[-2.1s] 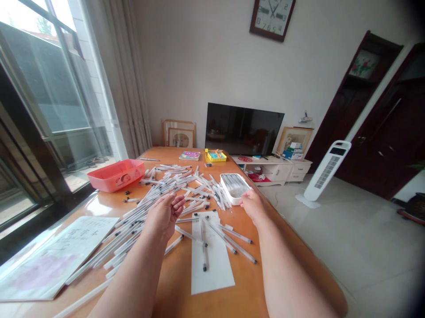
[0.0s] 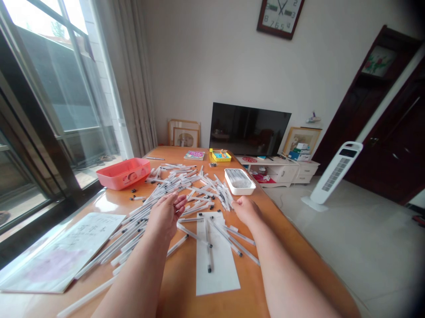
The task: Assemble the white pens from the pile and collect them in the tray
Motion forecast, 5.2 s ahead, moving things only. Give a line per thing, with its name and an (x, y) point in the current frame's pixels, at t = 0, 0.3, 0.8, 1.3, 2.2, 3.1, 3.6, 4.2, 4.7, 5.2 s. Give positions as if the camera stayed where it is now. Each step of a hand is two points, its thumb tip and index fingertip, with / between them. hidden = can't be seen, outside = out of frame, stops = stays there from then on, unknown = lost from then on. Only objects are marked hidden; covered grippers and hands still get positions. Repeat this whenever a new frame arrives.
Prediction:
white pen barrel: hidden hidden hidden (232, 196) (187, 203) (186, 205) (187, 205) (193, 201) (193, 199) (206, 206)
thin black ink refill: hidden hidden hidden hidden hidden hidden hidden hidden (201, 213) (211, 217)
left hand: (179, 194)/(178, 194) (183, 195)/(181, 195) (184, 194)/(182, 195) (193, 198)/(191, 199) (190, 194)/(194, 199) (191, 194)/(192, 199) (190, 195)/(192, 199) (205, 202)/(202, 208) (208, 203)/(205, 204) (218, 214)/(216, 217)
right hand: (233, 203)/(237, 208) (227, 202)/(234, 208) (229, 207)/(231, 211) (232, 201)/(232, 207) (231, 204)/(230, 208) (213, 199)/(213, 205) (210, 201)/(212, 208) (205, 207)/(206, 214) (212, 200)/(211, 202) (218, 196)/(216, 199)

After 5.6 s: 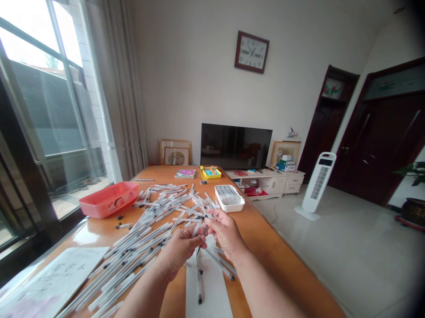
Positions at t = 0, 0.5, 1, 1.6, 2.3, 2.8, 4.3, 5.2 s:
thin black ink refill: (202, 240) (215, 217) (215, 217) (214, 221) hidden hidden hidden hidden
left hand: (207, 236)/(208, 238) (203, 241)/(206, 238) (202, 246)/(207, 243) (202, 249)/(208, 246) (201, 233)/(200, 235) (200, 231)/(199, 233) (202, 230)/(200, 237) (203, 232)/(201, 240)
right hand: (209, 219)/(208, 212) (228, 207)/(229, 203) (229, 205)/(230, 201) (228, 206)/(226, 203) (209, 224)/(201, 223) (213, 226)/(204, 214) (211, 223)/(209, 221) (209, 227)/(207, 225)

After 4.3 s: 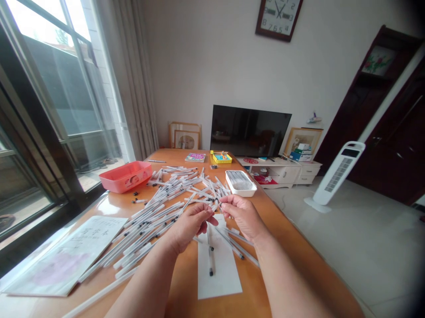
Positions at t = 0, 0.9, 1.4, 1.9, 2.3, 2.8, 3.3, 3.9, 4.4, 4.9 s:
left hand: (214, 210)/(212, 217) (215, 213)/(212, 220) (216, 214)/(213, 220) (217, 216)/(214, 222) (221, 219)/(217, 224) (218, 216)/(214, 222) (218, 215)/(215, 221) (220, 218)/(217, 223) (218, 215)/(215, 221) (218, 214)/(216, 222)
right hand: (223, 205)/(221, 203) (221, 208)/(219, 206) (221, 209)/(218, 208) (220, 209)/(222, 214) (219, 206)/(229, 221) (220, 207)/(223, 218) (223, 202)/(220, 213) (220, 204)/(227, 220) (219, 207)/(224, 217) (224, 201)/(225, 216)

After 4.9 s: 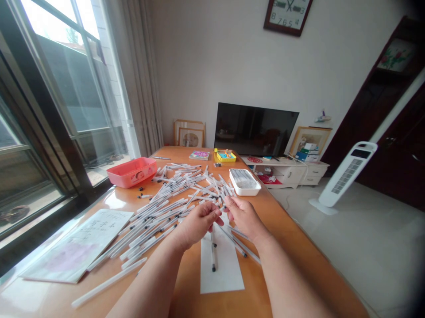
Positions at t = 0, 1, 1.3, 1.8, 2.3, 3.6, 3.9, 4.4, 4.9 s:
white pen barrel: (221, 209) (221, 210) (221, 210) (221, 208) (199, 199) (194, 201) (197, 202) (198, 200) (200, 198)
left hand: (223, 211)/(219, 219) (225, 209)/(223, 216) (222, 210)/(222, 220) (224, 210)/(222, 216) (204, 195)/(203, 200) (195, 192)/(190, 196) (195, 192)/(190, 196) (199, 193)/(194, 197) (201, 192)/(198, 199)
right hand: (228, 199)/(229, 213) (225, 199)/(226, 210) (226, 197)/(226, 208) (230, 196)/(227, 205) (239, 226)/(242, 224) (217, 220)/(217, 219) (214, 217)/(215, 216) (214, 213)/(213, 211) (217, 208)/(216, 210)

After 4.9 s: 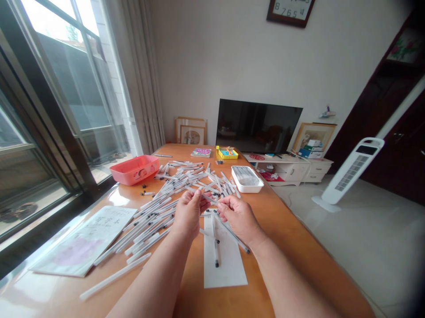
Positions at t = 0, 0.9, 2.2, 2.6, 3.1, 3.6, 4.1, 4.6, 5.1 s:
white pen barrel: (202, 195) (204, 194) (221, 201) (262, 191) (258, 203) (256, 205) (250, 198) stops
left hand: (203, 189)/(200, 195) (205, 189)/(202, 196) (216, 194)/(212, 200) (209, 192)/(206, 195) (207, 192)/(204, 195) (206, 191)/(203, 195) (201, 190)/(199, 192) stops
right hand: (219, 205)/(218, 207) (222, 201)/(220, 203) (222, 213)/(222, 214) (248, 200)/(250, 203) (255, 215)/(256, 216) (255, 215)/(257, 216) (255, 207)/(255, 208) (231, 208)/(238, 211) (233, 211)/(236, 213)

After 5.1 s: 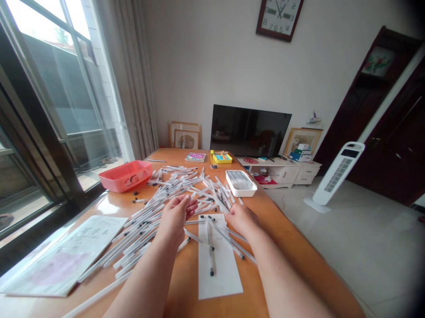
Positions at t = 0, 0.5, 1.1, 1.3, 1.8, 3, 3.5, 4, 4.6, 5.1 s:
left hand: (193, 195)/(190, 199) (192, 196)/(190, 199) (192, 197)/(190, 198) (192, 196)/(189, 198) (193, 196)/(190, 200) (199, 199)/(195, 201) (205, 200)/(203, 205) (201, 199)/(198, 206) (203, 201)/(202, 206) (205, 200)/(208, 201)
right hand: (228, 216)/(231, 219) (224, 216)/(223, 220) (230, 214)/(229, 215) (228, 216)/(226, 216) (228, 213)/(226, 216) (221, 219)/(222, 221) (216, 213)/(216, 216) (229, 215)/(230, 217) (230, 213)/(230, 215) (213, 223)/(213, 223)

